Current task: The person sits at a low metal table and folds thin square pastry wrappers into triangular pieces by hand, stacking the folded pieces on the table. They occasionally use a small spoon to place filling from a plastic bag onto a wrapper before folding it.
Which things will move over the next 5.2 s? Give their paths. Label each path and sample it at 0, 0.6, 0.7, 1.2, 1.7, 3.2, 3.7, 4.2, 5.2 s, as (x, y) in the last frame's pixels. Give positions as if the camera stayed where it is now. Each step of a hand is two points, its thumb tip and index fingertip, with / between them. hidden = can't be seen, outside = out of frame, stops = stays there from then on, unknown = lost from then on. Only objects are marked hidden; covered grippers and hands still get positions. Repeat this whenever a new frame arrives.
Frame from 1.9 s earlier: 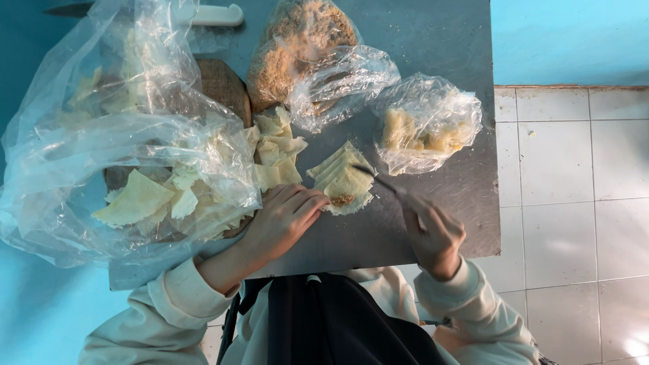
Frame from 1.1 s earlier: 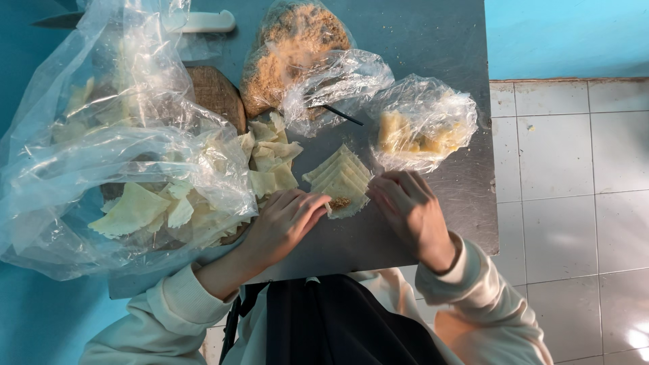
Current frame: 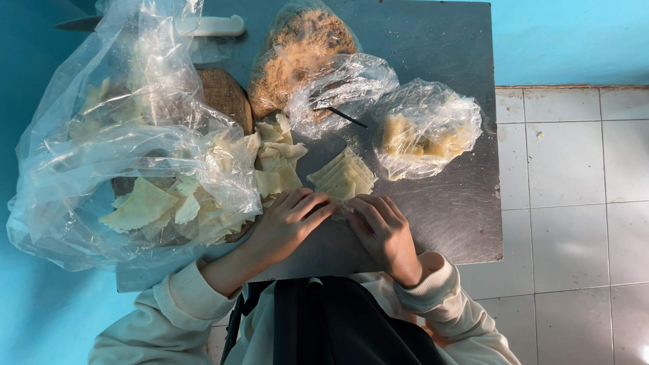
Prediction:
left hand: (316, 220)/(335, 202) (319, 219)/(334, 201) (321, 219)/(337, 202) (319, 219)/(336, 203) (324, 223)/(338, 203) (333, 212)/(335, 204) (336, 208)/(337, 201) (327, 212)/(334, 201) (336, 204)/(328, 197)
right hand: (349, 214)/(354, 201) (354, 224)/(349, 208) (355, 224)/(349, 208) (366, 231)/(356, 209) (370, 232)/(353, 212) (355, 212)/(354, 202) (367, 212)/(351, 199) stops

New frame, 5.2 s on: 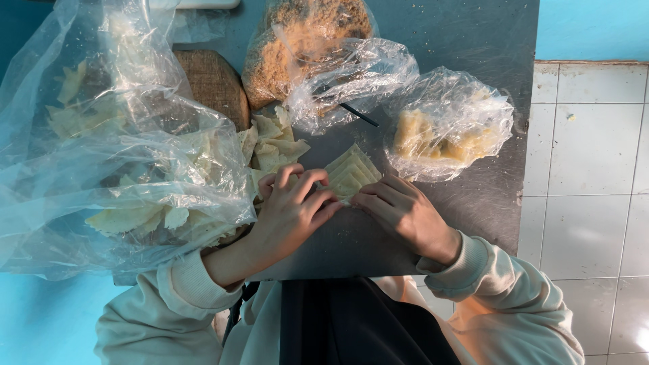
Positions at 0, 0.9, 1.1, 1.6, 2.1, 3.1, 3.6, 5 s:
left hand: (338, 208)/(330, 199) (336, 208)/(335, 197) (337, 207)/(334, 197) (333, 209)/(334, 198) (338, 200)/(331, 191) (336, 204)/(339, 192) (320, 207)/(339, 188) (337, 195)/(339, 182)
right hand: (368, 214)/(356, 198) (372, 217)/(357, 199) (365, 215)/(356, 199) (363, 211)/(357, 198) (360, 201)/(360, 193) (364, 205)/(358, 192) (367, 200)/(357, 188) (361, 197)/(357, 184)

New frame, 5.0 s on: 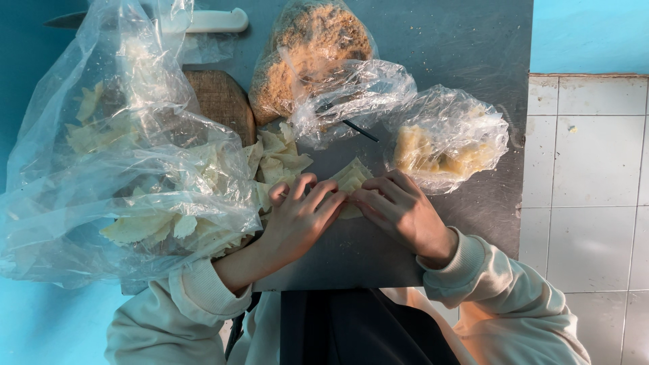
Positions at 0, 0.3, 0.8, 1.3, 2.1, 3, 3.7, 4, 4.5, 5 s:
thin pastry wrapper with filling: (348, 196) (350, 193) (351, 192) (351, 189) (349, 184) (360, 188) (380, 317) hidden hidden hidden
left hand: (339, 207)/(341, 194) (336, 207)/(343, 191) (338, 202)/(343, 189) (341, 198)/(342, 182) (340, 197)/(342, 179) (350, 204)/(332, 188) (335, 193)/(323, 180) (334, 197)/(330, 185) (333, 194)/(336, 186) (334, 191)/(338, 181)
right hand: (362, 209)/(358, 196) (363, 207)/(359, 191) (363, 205)/(357, 187) (364, 202)/(359, 186) (363, 197)/(356, 180) (384, 201)/(382, 176) (387, 307)/(375, 308) (397, 240)/(388, 239) (406, 211)/(396, 213) (406, 195)/(397, 198)

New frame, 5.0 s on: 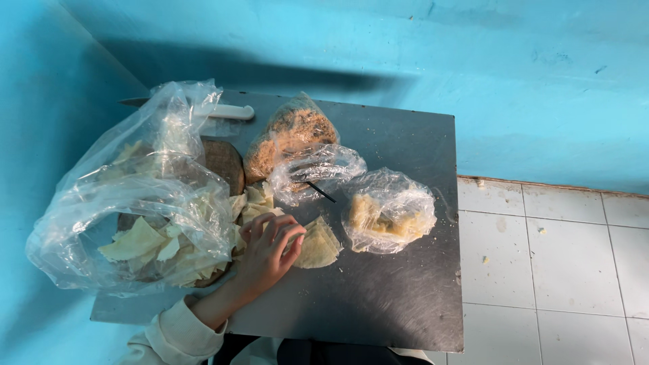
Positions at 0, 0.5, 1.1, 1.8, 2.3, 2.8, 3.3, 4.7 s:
thin pastry wrapper with filling: hidden hidden hidden hidden hidden (412, 256) (387, 237) (384, 240)
left hand: (300, 240)/(302, 230) (302, 241)/(304, 232) (309, 268)/(319, 260) (304, 252)/(310, 239) (295, 244)/(298, 228) (301, 260)/(308, 252) (302, 265)/(311, 259) (300, 264)/(309, 259)
right hand: (369, 258)/(362, 261) (365, 252)/(356, 255) (355, 261)/(345, 265) (359, 301)/(346, 304) (453, 352)/(446, 360) (399, 262)/(403, 242) (372, 240)/(375, 218) (374, 237)/(379, 226)

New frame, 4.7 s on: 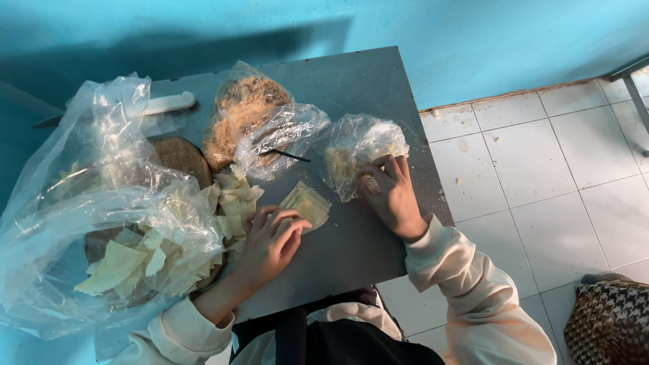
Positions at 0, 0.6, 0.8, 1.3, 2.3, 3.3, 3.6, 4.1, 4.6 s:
small black spoon: (284, 154) (284, 154) (284, 154) (284, 154) (286, 154) (299, 151) (297, 153) (314, 166) (330, 213)
left hand: (299, 232)/(307, 224) (285, 231)/(295, 215) (285, 232)/(295, 214) (287, 234)/(295, 213) (294, 226)/(280, 228) (299, 230)/(292, 223) (296, 231)/(295, 222) (287, 236)/(292, 222) (294, 230)/(292, 225)
right hand: (360, 184)/(362, 172) (335, 205)/(304, 197) (336, 209)/(300, 202) (341, 211)/(316, 201) (291, 160)/(287, 150) (304, 152)/(301, 144) (298, 158)/(295, 144) (339, 169)/(333, 161) (356, 217)/(348, 208)

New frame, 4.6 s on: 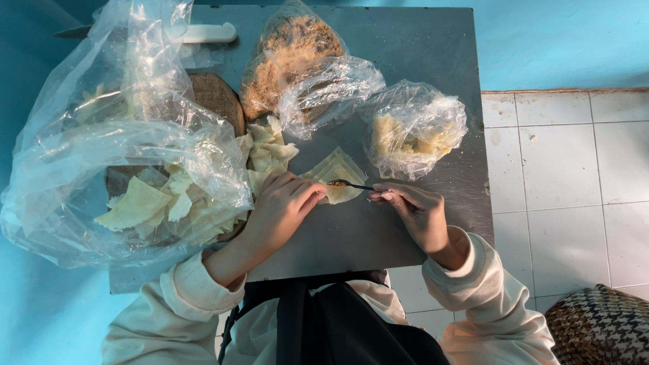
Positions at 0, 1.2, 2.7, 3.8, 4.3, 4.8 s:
small black spoon: (360, 187) (366, 181) (369, 172) (364, 191) stops
right hand: (388, 196)/(381, 184) (392, 194)/(388, 182) (394, 173)/(390, 167) (391, 202)/(390, 193) stops

